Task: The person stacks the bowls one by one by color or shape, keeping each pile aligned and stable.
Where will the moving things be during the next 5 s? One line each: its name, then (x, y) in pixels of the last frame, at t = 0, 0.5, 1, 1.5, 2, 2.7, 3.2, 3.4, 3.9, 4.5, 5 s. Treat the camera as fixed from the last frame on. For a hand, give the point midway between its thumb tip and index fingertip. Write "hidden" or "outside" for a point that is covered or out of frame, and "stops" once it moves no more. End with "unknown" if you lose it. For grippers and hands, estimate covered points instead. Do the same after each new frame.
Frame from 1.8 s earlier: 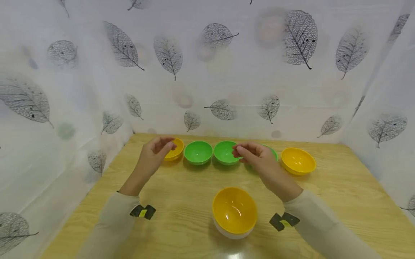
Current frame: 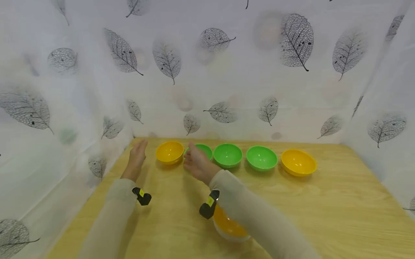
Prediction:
yellow plastic bowl: (170, 153) (170, 153) (169, 152) (169, 152) (168, 153) (172, 153) (168, 152) (168, 148) (169, 140) (171, 137) (180, 138)
left hand: (143, 139) (151, 144) (152, 146) (159, 145) (158, 145) (160, 148) (158, 146) (158, 143) (156, 134) (155, 132) (168, 141)

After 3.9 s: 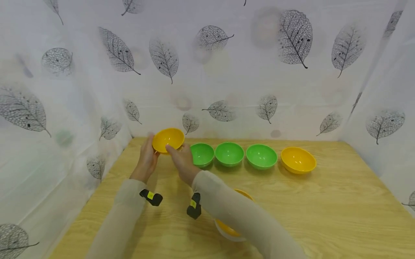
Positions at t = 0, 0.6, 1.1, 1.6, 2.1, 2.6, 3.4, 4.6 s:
yellow plastic bowl: (169, 140) (171, 138) (182, 139) (190, 145) (208, 154) (223, 168) (235, 188) (236, 210)
left hand: (155, 134) (154, 132) (167, 142) (178, 149) (191, 155) (208, 168) (222, 186) (224, 209)
right hand: (173, 144) (179, 143) (194, 145) (204, 148) (225, 156) (242, 167) (252, 186) (250, 211)

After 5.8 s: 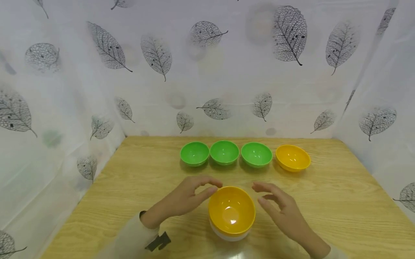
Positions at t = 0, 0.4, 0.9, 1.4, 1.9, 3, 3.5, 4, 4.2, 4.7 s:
yellow plastic bowl: (292, 158) (292, 158) (292, 158) (292, 158) (292, 158) (292, 158) (298, 159) (303, 160) (292, 160) (293, 159)
left hand: (220, 187) (238, 154) (283, 112) (282, 118) (279, 135) (279, 142) (281, 144) (296, 153) (298, 159) (282, 152)
right hand: (256, 192) (285, 180) (309, 168) (321, 161) (326, 157) (317, 152) (317, 154) (319, 157) (316, 161) (314, 159)

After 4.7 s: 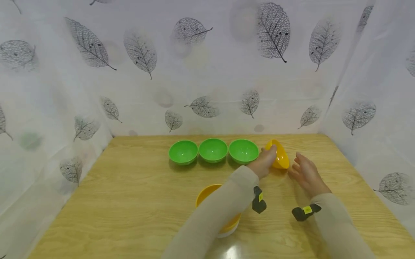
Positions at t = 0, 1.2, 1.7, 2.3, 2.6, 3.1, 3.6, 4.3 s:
yellow plastic bowl: (279, 155) (288, 153) (289, 152) (286, 147) (282, 147) (270, 148) (256, 151) (236, 163)
left hand: (269, 148) (281, 146) (281, 143) (272, 135) (269, 141) (258, 144) (242, 145) (224, 159)
right hand: (300, 154) (299, 153) (299, 154) (298, 150) (295, 150) (285, 150) (270, 152) (254, 160)

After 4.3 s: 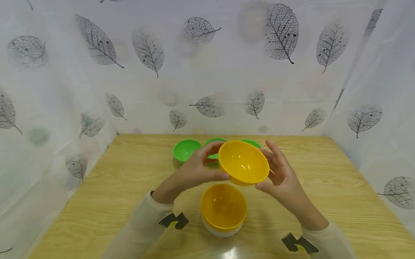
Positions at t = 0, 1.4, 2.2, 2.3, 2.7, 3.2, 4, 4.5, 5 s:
yellow plastic bowl: (244, 163) (226, 196) (225, 204) (224, 204) (224, 204) (219, 207) stops
left hand: (231, 158) (213, 195) (211, 203) (211, 203) (212, 203) (209, 193) (181, 157) (172, 136) (161, 122)
right hand: (261, 161) (242, 195) (238, 200) (238, 200) (238, 200) (238, 197) (202, 180) (174, 114) (198, 115)

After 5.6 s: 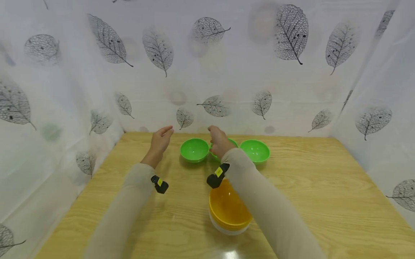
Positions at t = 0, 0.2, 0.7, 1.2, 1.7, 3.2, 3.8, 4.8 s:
green plastic bowl: (195, 150) (195, 150) (195, 150) (193, 150) (190, 149) (200, 130) (209, 138) (229, 170)
left hand: (171, 128) (173, 130) (177, 137) (185, 142) (181, 141) (177, 123) (194, 140) (210, 167)

